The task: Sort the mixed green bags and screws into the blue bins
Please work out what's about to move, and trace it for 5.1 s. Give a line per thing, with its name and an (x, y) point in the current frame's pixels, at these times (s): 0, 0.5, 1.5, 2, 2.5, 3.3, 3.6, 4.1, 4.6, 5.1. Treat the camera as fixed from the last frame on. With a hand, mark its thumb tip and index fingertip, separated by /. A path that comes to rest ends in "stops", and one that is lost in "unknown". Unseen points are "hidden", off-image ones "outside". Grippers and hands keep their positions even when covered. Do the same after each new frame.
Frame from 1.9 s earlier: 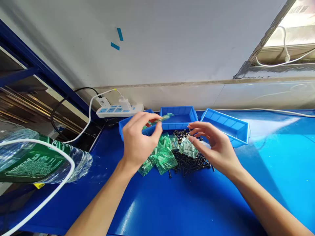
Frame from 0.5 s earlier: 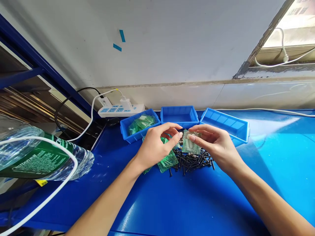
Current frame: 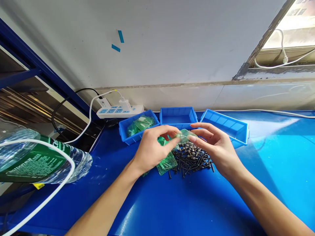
pale green plastic bag: (183, 136) (148, 122) (143, 122) hidden hidden hidden hidden hidden hidden hidden
small green plastic bag: (166, 142) (166, 142) (176, 134) (151, 123) (147, 120) (145, 122) (145, 122) (145, 122) hidden hidden
small green plastic bag: (166, 163) (166, 163) (166, 163) (166, 163) (166, 163) (161, 159) (169, 148) (179, 137) (144, 122) (140, 121)
small green plastic bag: hidden hidden (171, 144) (171, 144) (171, 144) (172, 144) hidden hidden hidden (173, 152)
left hand: (179, 137)/(181, 136) (152, 124)/(151, 127) (170, 130)/(178, 130) (151, 121)/(159, 117) (143, 124)/(140, 132) (144, 168)/(160, 140) (162, 155)/(170, 137) (174, 137)/(177, 136) (142, 126)/(140, 131) (159, 130)/(161, 135)
right hand: (188, 137)/(189, 129) (198, 126)/(197, 126) (182, 145)/(182, 127) (182, 141)/(184, 131) (185, 137)/(184, 133) (164, 168)/(163, 148) (176, 154)/(175, 148) (181, 143)/(181, 141) (179, 156)/(168, 144) (186, 147)/(169, 145)

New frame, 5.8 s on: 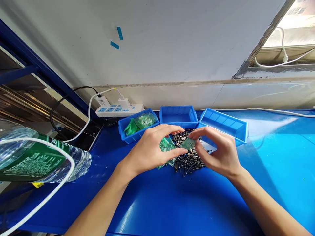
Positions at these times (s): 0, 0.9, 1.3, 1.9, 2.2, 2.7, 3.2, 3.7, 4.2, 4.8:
small green plastic bag: (189, 144) (143, 123) (145, 121) (146, 120) (146, 120) (146, 120) (146, 120) (146, 120) hidden hidden
small green plastic bag: hidden (170, 154) (170, 154) (170, 154) (171, 153) (169, 150) (171, 148) (172, 148) (178, 139) (148, 122)
left hand: (187, 150)/(185, 132) (137, 126)/(140, 127) (144, 124)/(139, 132) (146, 123)/(143, 130) (170, 150)/(173, 144) (169, 160)/(171, 138) (171, 152)/(167, 143) (173, 147)/(168, 147) (179, 139)/(177, 135) (148, 120)/(154, 121)
right hand: (196, 140)/(190, 142) (186, 137)/(185, 131) (187, 137)/(185, 133) (185, 138)/(183, 133) (186, 137)/(185, 134) (187, 136)/(186, 134) (187, 136)/(186, 134) (188, 136)/(186, 133) (184, 150)/(180, 147) (183, 141)/(182, 141)

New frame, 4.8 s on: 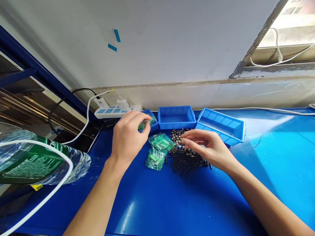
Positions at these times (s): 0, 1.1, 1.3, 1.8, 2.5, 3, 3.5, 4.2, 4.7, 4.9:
small green plastic bag: (163, 142) (164, 145) (164, 144) (168, 140) (178, 140) (141, 124) (136, 121) (133, 124) stops
small green plastic bag: hidden hidden hidden hidden hidden (158, 143) (158, 143) (160, 144) (162, 135) (176, 136)
left hand: (145, 121)/(152, 122) (159, 149)/(165, 138) (161, 147)/(165, 137) (165, 140)/(172, 130) (178, 143)/(180, 138) (138, 129)/(143, 128) (135, 128)/(137, 130) (160, 148)/(163, 139) (157, 136)/(166, 132) (172, 138)/(179, 132)
right hand: (180, 141)/(179, 140) (179, 141)/(178, 144) (179, 141)/(178, 143) (181, 139)/(180, 138) (178, 147)/(179, 148) (180, 142)/(182, 144) (180, 141)/(182, 145) (180, 140)/(181, 146) (182, 138)/(181, 142) (180, 144)/(179, 136)

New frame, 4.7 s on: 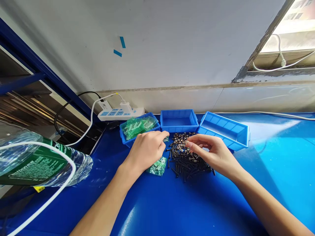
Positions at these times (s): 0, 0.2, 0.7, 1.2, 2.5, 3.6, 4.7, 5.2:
small green plastic bag: (165, 139) (179, 140) (165, 130) (145, 125) (141, 127) (141, 127) hidden hidden
small green plastic bag: (157, 167) (157, 167) (157, 167) (157, 167) (158, 164) (182, 146) (146, 123) (145, 123)
left hand: (159, 140)/(169, 135) (174, 141)/(182, 136) (163, 129)/(169, 130) (145, 128)/(145, 132) (163, 169)/(159, 155) (179, 150)/(179, 140) (148, 125)/(149, 123) (146, 125)/(145, 120)
right hand: (185, 143)/(184, 146) (182, 148)/(182, 140) (183, 146)/(185, 146) (182, 146)/(184, 149) (183, 144)/(184, 150) (182, 154)/(187, 155) (187, 140)/(186, 143) (191, 138)/(189, 143)

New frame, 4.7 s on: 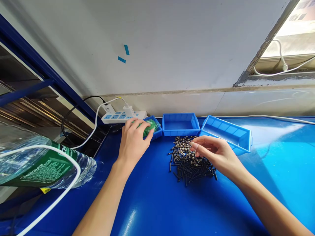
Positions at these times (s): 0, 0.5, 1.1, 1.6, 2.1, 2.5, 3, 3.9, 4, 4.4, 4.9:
small green plastic bag: (148, 127) (147, 127) (141, 131) stops
black screw: hidden hidden hidden hidden hidden (170, 149) (175, 144) (188, 126) (186, 126) (179, 127) (179, 127)
left hand: (150, 129)/(152, 126) (148, 128)/(147, 124) (171, 148)/(172, 148) (173, 151)/(177, 153) (169, 148)/(174, 150) (167, 148)/(169, 151) (173, 146)/(175, 137) (169, 154)/(169, 151) (166, 155)/(166, 154) (163, 150)/(164, 152) (165, 148)/(165, 152)
right hand: (189, 145)/(188, 148) (192, 143)/(191, 147) (188, 144)/(190, 147) (192, 144)/(192, 149) (194, 146)/(192, 151) (193, 146)/(191, 150) (189, 148)/(186, 140) (190, 137)/(187, 131) (193, 132)/(190, 124) (191, 128)/(188, 127) (191, 136)/(188, 135)

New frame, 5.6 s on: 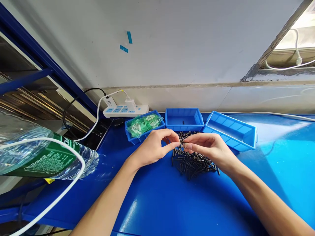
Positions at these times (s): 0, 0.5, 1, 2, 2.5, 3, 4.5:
black screw: (182, 143) (189, 118) (190, 120) (190, 120) hidden hidden hidden
black screw: hidden hidden (174, 150) (184, 145) (186, 133) (188, 123) (188, 123)
left hand: (180, 143)/(180, 145) (170, 145)/(174, 149) (172, 147)/(174, 151) (183, 149)/(179, 141) (174, 148)/(180, 150) (171, 145)/(174, 149) (177, 153)/(177, 148)
right hand: (184, 146)/(183, 144) (195, 131)/(192, 119) (195, 131)/(192, 124) (186, 148)/(183, 145) (195, 134)/(194, 116) (196, 134)/(193, 119) (185, 147)/(183, 145)

